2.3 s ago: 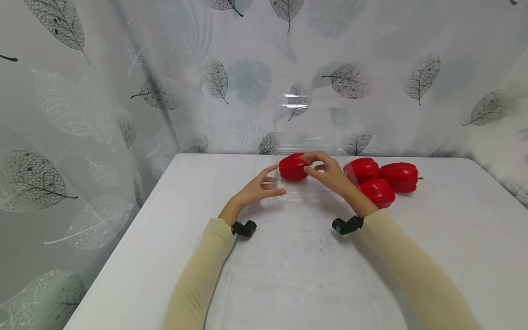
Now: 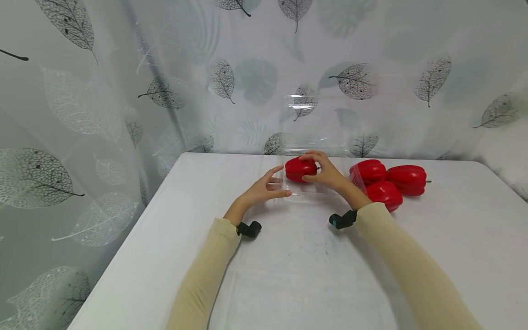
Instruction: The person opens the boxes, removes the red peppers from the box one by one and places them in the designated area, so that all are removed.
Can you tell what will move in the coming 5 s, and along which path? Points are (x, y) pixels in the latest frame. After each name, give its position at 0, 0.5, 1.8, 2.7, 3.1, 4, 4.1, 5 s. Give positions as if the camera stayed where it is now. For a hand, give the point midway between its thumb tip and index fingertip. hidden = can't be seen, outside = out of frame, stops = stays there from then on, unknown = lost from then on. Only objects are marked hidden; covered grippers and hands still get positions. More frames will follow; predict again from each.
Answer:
red bell pepper: (301, 170) (301, 170) (300, 170) (302, 170) (303, 171) (307, 173) (308, 173) (315, 175)
right hand: (304, 168) (305, 169) (304, 168) (307, 169) (309, 170) (314, 173) (315, 173) (323, 175)

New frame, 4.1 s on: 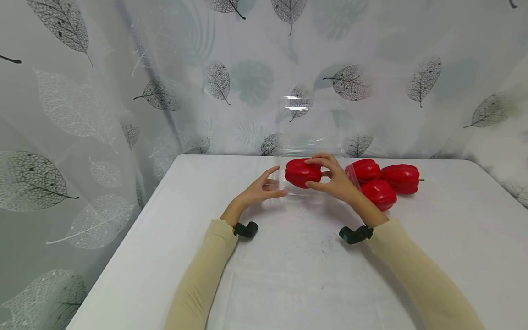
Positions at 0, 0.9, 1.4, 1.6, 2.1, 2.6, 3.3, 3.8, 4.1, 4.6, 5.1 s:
red bell pepper: (303, 172) (310, 174) (316, 176) (318, 176) (325, 174) (331, 173) (344, 169) (352, 167) (359, 166) (365, 166) (374, 166)
right hand: (310, 173) (317, 174) (324, 177) (327, 177) (334, 175) (340, 174) (353, 170) (362, 167) (368, 166) (375, 165) (384, 166)

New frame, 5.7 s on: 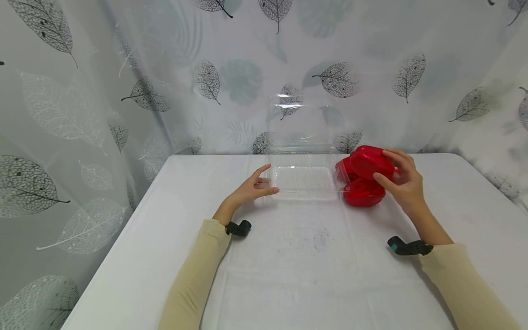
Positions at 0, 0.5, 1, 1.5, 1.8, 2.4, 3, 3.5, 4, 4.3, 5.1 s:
red bell pepper: (372, 163) (381, 165) (386, 167) (394, 169) (397, 170) (401, 171) (405, 176) (408, 179) (409, 182) (408, 185) (407, 189)
right hand: (383, 163) (392, 165) (398, 167) (404, 168) (407, 169) (411, 171) (414, 173) (418, 176) (417, 178) (417, 180) (416, 185)

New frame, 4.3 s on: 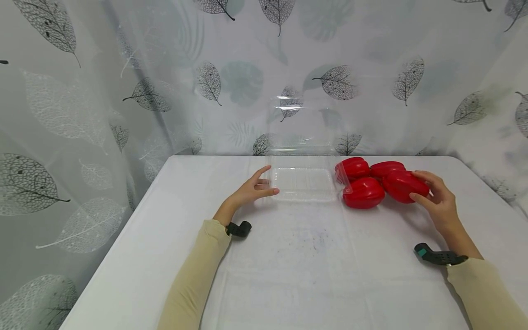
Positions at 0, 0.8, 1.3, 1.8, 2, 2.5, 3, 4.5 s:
red bell pepper: (407, 186) (406, 191) (405, 193) (405, 194) (405, 194) stops

